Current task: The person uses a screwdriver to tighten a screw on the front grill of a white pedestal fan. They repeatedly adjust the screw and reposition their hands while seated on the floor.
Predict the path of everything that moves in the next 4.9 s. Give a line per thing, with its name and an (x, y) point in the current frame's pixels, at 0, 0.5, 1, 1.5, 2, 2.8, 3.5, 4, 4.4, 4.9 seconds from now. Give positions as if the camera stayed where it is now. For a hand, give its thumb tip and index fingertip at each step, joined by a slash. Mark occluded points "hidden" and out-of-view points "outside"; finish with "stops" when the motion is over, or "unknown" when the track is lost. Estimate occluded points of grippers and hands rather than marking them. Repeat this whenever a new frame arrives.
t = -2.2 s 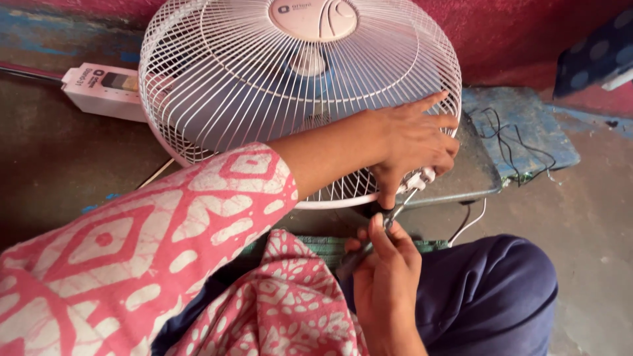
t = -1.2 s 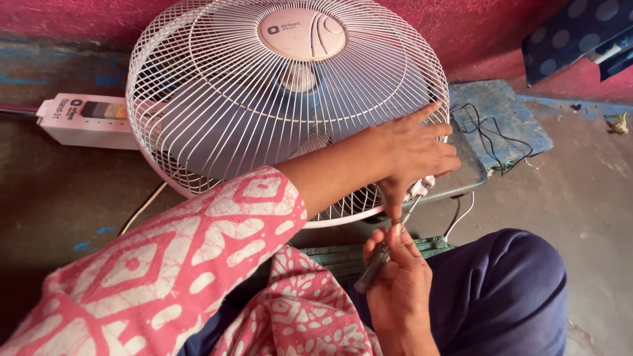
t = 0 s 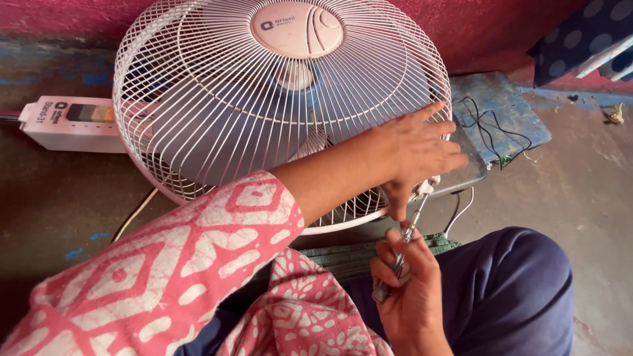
left hand: (389, 222)/(437, 167) (388, 223)/(428, 177) (387, 217)/(411, 181) (386, 220)/(478, 172) (387, 221)/(454, 169) (387, 226)/(469, 164) (386, 224)/(470, 163) (387, 223)/(472, 163) (388, 225)/(467, 163) (387, 233)/(465, 166)
right hand: (401, 232)/(396, 225) (403, 237)/(399, 229) (411, 236)/(405, 226) (422, 229)/(400, 219) (406, 234)/(398, 221) (402, 237)/(397, 233) (398, 236)/(397, 223) (392, 240)/(401, 232) (409, 239)/(396, 234) (399, 233)/(390, 231)

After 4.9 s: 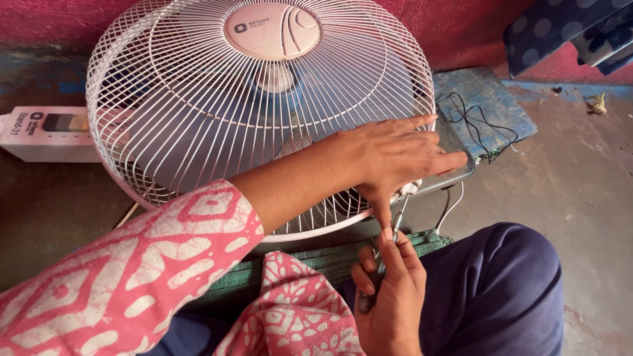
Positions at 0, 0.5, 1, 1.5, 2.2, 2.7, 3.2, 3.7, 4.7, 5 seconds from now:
left hand: (376, 234)/(452, 163) (379, 227)/(460, 160) (377, 221)/(460, 163) (378, 222)/(459, 165) (379, 225)/(451, 167) (382, 220)/(451, 166) (380, 221)/(454, 167) (381, 218)/(454, 167) (380, 223)/(431, 175) (384, 228)/(434, 175)
right hand: (387, 234)/(378, 232) (403, 236)/(387, 234) (387, 236)/(390, 226) (388, 236)/(388, 228) (406, 234)/(386, 230) (384, 228)/(383, 225) (386, 233)/(382, 226) (388, 243)/(381, 235) (398, 239)/(385, 226) (404, 236)/(393, 234)

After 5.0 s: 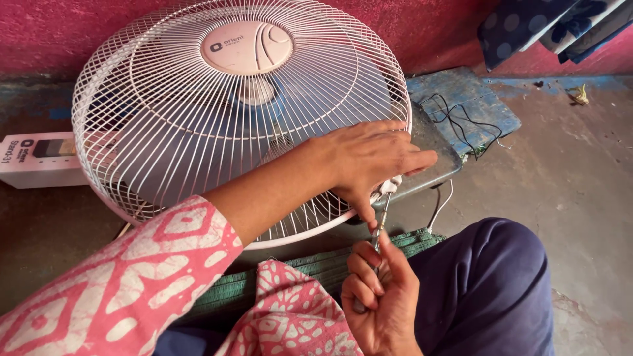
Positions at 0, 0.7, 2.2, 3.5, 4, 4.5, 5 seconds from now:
left hand: (369, 228)/(413, 173) (364, 221)/(403, 177) (365, 223)/(399, 177) (366, 221)/(405, 178) (366, 224)/(405, 179) (365, 223)/(418, 173) (366, 219)/(417, 170)
right hand: (387, 234)/(377, 233) (391, 232)/(372, 228) (374, 236)/(363, 224) (372, 238)/(366, 228) (367, 234)/(365, 225) (384, 230)/(369, 225) (381, 238)/(371, 227)

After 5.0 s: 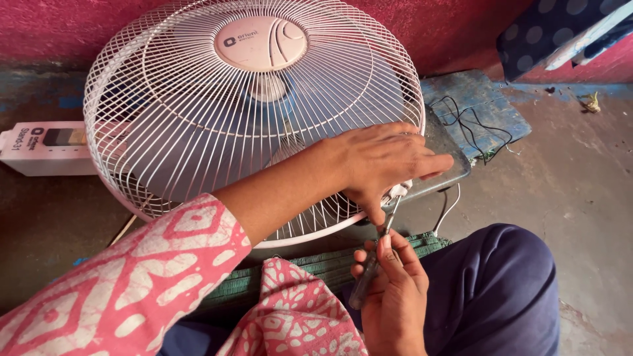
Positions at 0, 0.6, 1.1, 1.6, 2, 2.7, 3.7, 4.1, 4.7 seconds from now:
screwdriver with dark translucent handle: (374, 255) (373, 258) (373, 258) (375, 256) (376, 256) (364, 251) (387, 248) (378, 250) (380, 250)
left hand: (373, 223)/(428, 175) (373, 226)/(424, 178) (371, 226)/(420, 181) (373, 222)/(419, 181) (372, 226)/(420, 180) (380, 221)/(422, 183) (388, 269)/(380, 244) (384, 265)/(376, 237) (391, 249)/(387, 265)
right hand: (388, 242)/(379, 231) (385, 235)/(373, 231) (382, 236)/(370, 226) (384, 234)/(376, 227) (388, 231)/(383, 227) (384, 234)/(376, 225) (455, 184)/(437, 176) (431, 170)/(424, 171) (425, 172)/(418, 173)

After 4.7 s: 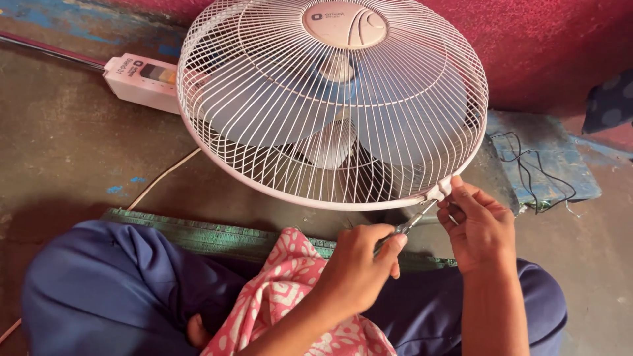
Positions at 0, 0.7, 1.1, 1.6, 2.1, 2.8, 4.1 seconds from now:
screwdriver with dark translucent handle: (392, 236) (395, 237) (395, 227) (410, 224) (401, 225) (410, 229) (410, 222)
left hand: (403, 237)/(395, 254) (400, 230)/(399, 247) (403, 236)/(396, 218) (415, 236)/(414, 219) (411, 224)/(393, 230) (422, 225)/(413, 239) (414, 227)/(412, 217)

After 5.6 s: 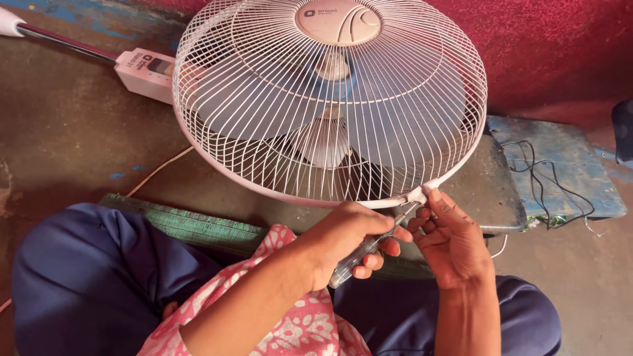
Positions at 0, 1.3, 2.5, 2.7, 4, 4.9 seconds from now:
screwdriver with dark translucent handle: (374, 243) (378, 237) (374, 231) (376, 220) (367, 220) (366, 218)
left hand: (397, 224)/(401, 242) (387, 242)/(380, 247) (373, 242)/(385, 209) (360, 230)/(364, 211) (369, 232)/(356, 231) (377, 221)/(356, 218)

